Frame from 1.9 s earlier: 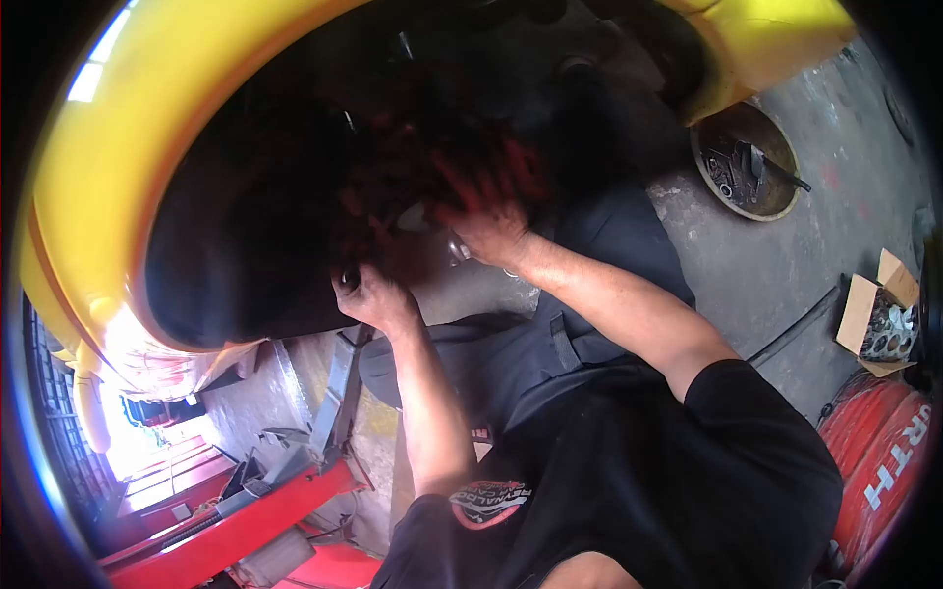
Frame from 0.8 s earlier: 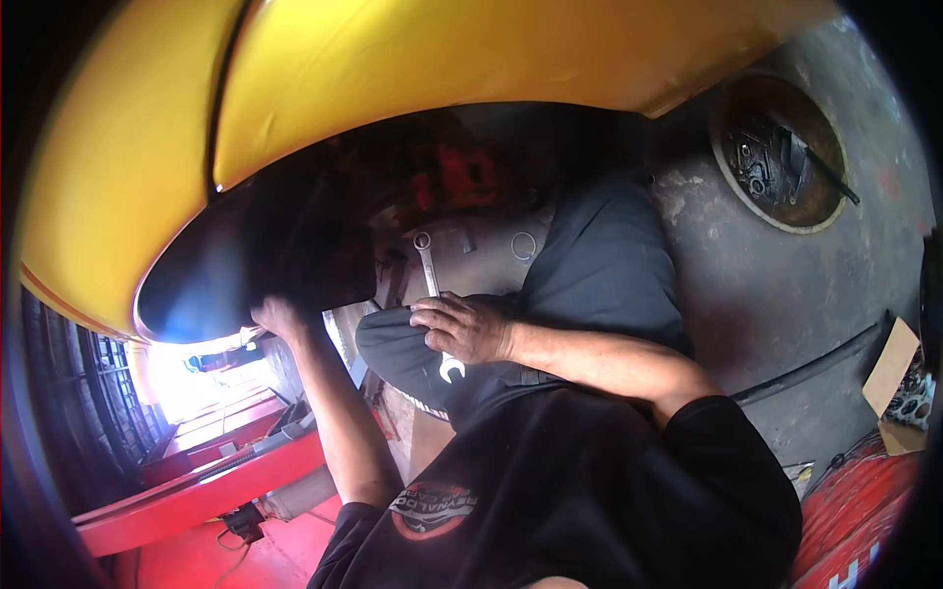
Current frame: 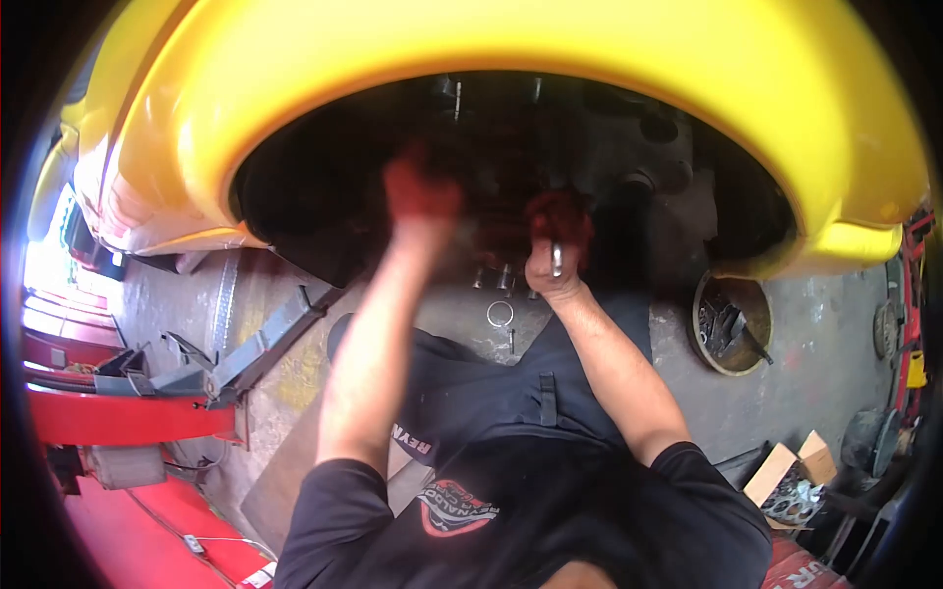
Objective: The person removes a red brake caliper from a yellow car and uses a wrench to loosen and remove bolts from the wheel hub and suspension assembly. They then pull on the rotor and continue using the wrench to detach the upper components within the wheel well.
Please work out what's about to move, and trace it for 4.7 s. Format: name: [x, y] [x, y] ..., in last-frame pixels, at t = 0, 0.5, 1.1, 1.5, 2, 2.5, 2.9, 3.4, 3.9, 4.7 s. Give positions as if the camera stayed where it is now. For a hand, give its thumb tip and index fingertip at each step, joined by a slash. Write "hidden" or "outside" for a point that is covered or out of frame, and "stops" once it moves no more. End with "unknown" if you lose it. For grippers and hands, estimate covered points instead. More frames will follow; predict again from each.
silver combination wrench: [557, 256] [504, 253] [549, 241] [542, 225] [560, 154] [561, 165] [555, 162] [532, 267] [514, 272] [485, 269]
long silver combination wrench: hidden hidden [413, 176] [413, 178] [419, 218] [343, 233] [376, 304] [377, 306] [407, 306] [430, 296]
left hand: [439, 168]/[443, 150] [418, 162]/[413, 149] [428, 162]/[427, 152] [424, 167]/[430, 156] [433, 197]/[433, 189] [349, 221]/[338, 207] [387, 308]/[382, 304] [385, 317]/[382, 315] [412, 329]/[407, 319] [419, 318]/[390, 278]
right hand: [537, 226]/[536, 216] [485, 223]/[492, 210] [530, 204]/[535, 184] [509, 170]/[504, 178] [501, 139]/[507, 143] [520, 174]/[518, 162] [526, 141]/[512, 147] [524, 203]/[530, 190] [507, 202]/[511, 173] [512, 216]/[517, 202]

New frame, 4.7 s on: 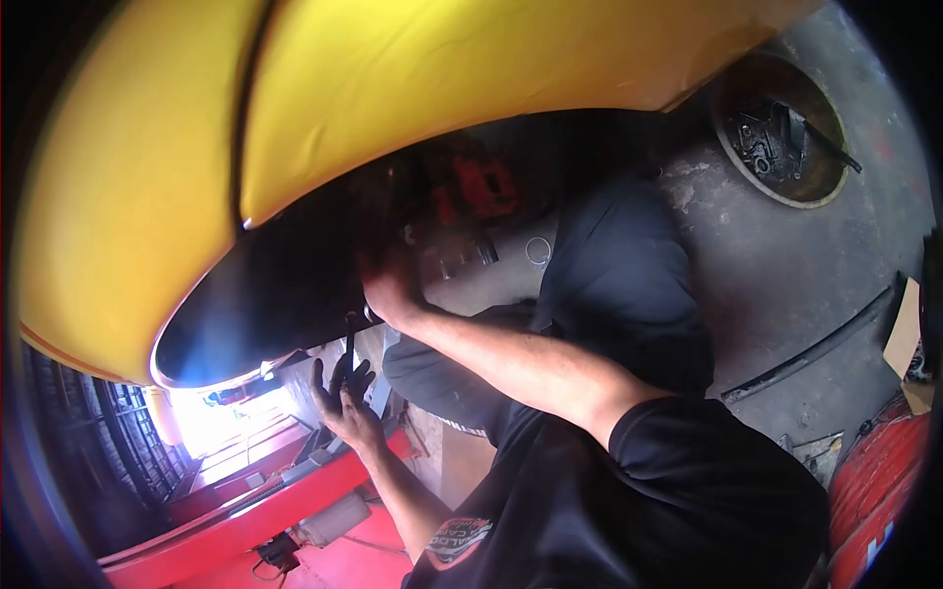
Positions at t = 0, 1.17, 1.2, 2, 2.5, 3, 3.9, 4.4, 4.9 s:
silver combination wrench: [371, 309] [436, 276] [435, 274] [402, 304] [430, 315] [436, 248] [406, 287] [439, 241] [377, 267]
long silver combination wrench: [349, 353] hidden hidden [408, 329] [404, 346] [402, 338] [413, 333] [420, 323] [425, 323]
left hand: [340, 379]/[317, 362] [342, 209]/[328, 190] [341, 207]/[328, 189] [416, 348]/[421, 330] [412, 363]/[415, 351] [411, 354]/[414, 343] [429, 360]/[426, 345] [436, 351]/[433, 335] [439, 355]/[440, 337]
right hand: [362, 254]/[365, 232] [427, 298]/[422, 295] [427, 300]/[426, 301] [391, 318]/[402, 315] [380, 260]/[371, 251] [385, 216]/[381, 201] [369, 253]/[359, 233] [400, 208]/[372, 185] [346, 245]/[352, 243]

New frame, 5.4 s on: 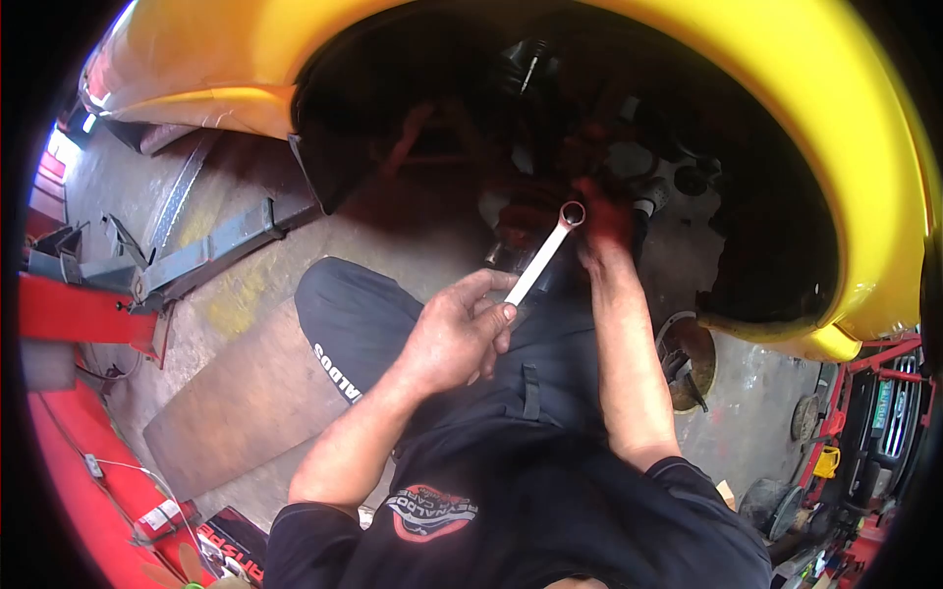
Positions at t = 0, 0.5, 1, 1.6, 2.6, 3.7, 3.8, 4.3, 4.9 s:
silver combination wrench: hidden hidden hidden [609, 244] [580, 254] [586, 247] [588, 245] hidden hidden
long silver combination wrench: [533, 271] [595, 261] [679, 199] [481, 270] [504, 291] [556, 337] [555, 336] [609, 261] [591, 267]
left hand: [510, 315]/[512, 291] [555, 323]/[558, 287] [657, 169]/[647, 147] [496, 316]/[492, 311] [498, 331]/[504, 326] [550, 395]/[554, 363] [559, 389]/[565, 364] [681, 350]/[683, 337] [602, 308]/[586, 232]
right hand: [583, 178]/[583, 168] [597, 174]/[584, 162] [601, 158]/[590, 137] [652, 207]/[650, 200] [580, 208]/[578, 213] [589, 231]/[595, 255] [595, 225]/[598, 252] [631, 170]/[644, 182] [659, 168]/[655, 155]

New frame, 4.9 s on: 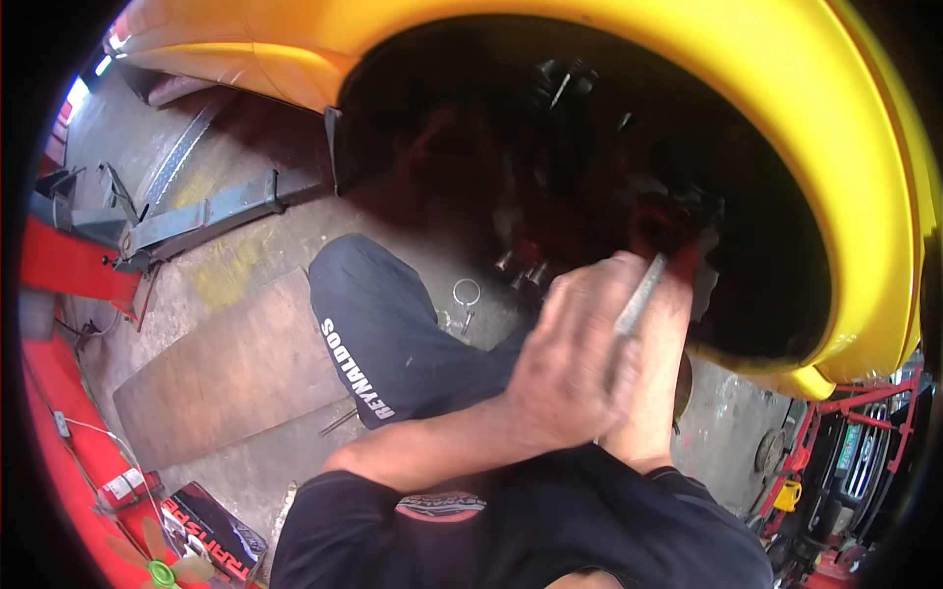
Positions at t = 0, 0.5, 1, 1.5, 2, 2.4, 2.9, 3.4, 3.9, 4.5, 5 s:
silver combination wrench: hidden [585, 263] [597, 272] [591, 268] [618, 258] [614, 253] [598, 252] [614, 249] [628, 224] [646, 220] [643, 247]
long silver combination wrench: [637, 299] [550, 318] [565, 330] [554, 329] [583, 332] [581, 332] [569, 333] [620, 319] [645, 293] [656, 301] [588, 317]
left hand: [638, 335]/[640, 269] [527, 353]/[532, 339] [551, 364]/[556, 360] [539, 360]/[544, 361] [568, 374]/[579, 372] [575, 392]/[578, 365] [573, 456]/[580, 434] [712, 426]/[684, 413] [758, 410]/[729, 388] [725, 410]/[745, 381] [560, 375]/[561, 361]
right hand: [688, 213]/[686, 200] [595, 227]/[588, 219] [595, 244]/[592, 241] [590, 249]/[582, 244] [612, 231]/[603, 242] [606, 227]/[591, 222] [530, 336]/[556, 358] [618, 301]/[629, 328] [634, 293]/[638, 311] [685, 231]/[676, 248] [655, 211]/[649, 219]

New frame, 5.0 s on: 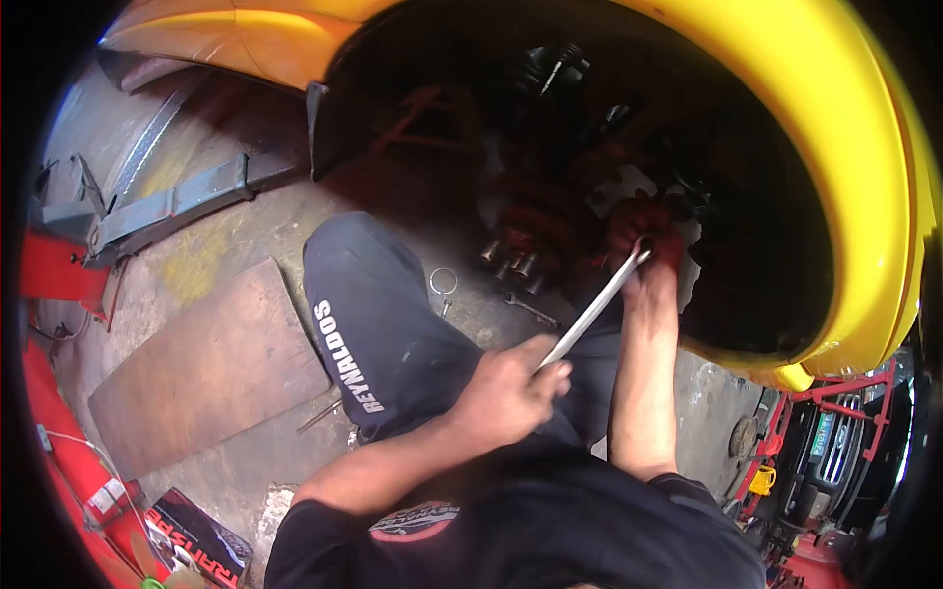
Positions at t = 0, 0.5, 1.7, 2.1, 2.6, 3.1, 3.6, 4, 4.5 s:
silver combination wrench: [642, 240] [594, 269] [597, 252] [601, 250] [616, 226] [629, 195] [648, 190] [650, 212] [650, 228]
long silver combination wrench: [592, 312] [552, 324] [576, 321] [582, 313] [614, 292] [644, 255] [663, 228] [661, 262] [605, 300]
left hand: [565, 373]/[563, 357] [535, 355]/[530, 370] [549, 412]/[552, 382] [582, 442]/[594, 429] [663, 453]/[670, 426] [727, 445]/[727, 419] [738, 444]/[771, 407] [726, 400]/[747, 350] [581, 346]/[581, 346]
right hand: [655, 204]/[650, 212] [596, 229]/[592, 239] [523, 349]/[548, 356] [543, 338]/[558, 358] [575, 318]/[600, 343] [639, 282]/[645, 323] [676, 254]/[669, 296] [663, 203]/[662, 192] [658, 199]/[657, 204]

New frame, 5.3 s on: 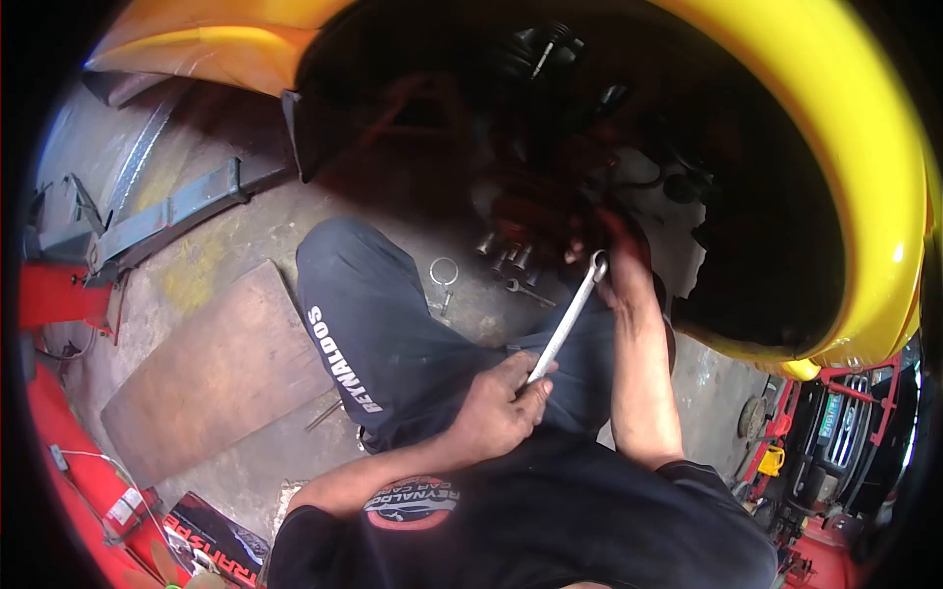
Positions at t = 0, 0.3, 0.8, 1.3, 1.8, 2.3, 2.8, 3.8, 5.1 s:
silver combination wrench: [600, 247] [591, 243] [603, 247] [611, 227] [614, 216] [629, 202] [633, 192] hidden hidden
long silver combination wrench: [564, 325] [562, 312] [579, 305] [599, 293] [604, 286] [627, 275] [645, 256] [570, 292] hidden
left hand: [549, 388]/[550, 373] [530, 395]/[538, 368] [562, 438]/[576, 421] [619, 440]/[634, 432] [619, 448]/[633, 438] [707, 451]/[710, 445] [744, 448]/[754, 454] [542, 342]/[542, 334] [416, 468]/[408, 460]
right hand: [603, 209]/[588, 202] [517, 348]/[529, 344] [521, 343]/[550, 364] [572, 322]/[588, 354] [567, 321]/[587, 352] [609, 301]/[623, 337] [645, 276]/[656, 321] [617, 172]/[620, 181] [481, 379]/[486, 377]

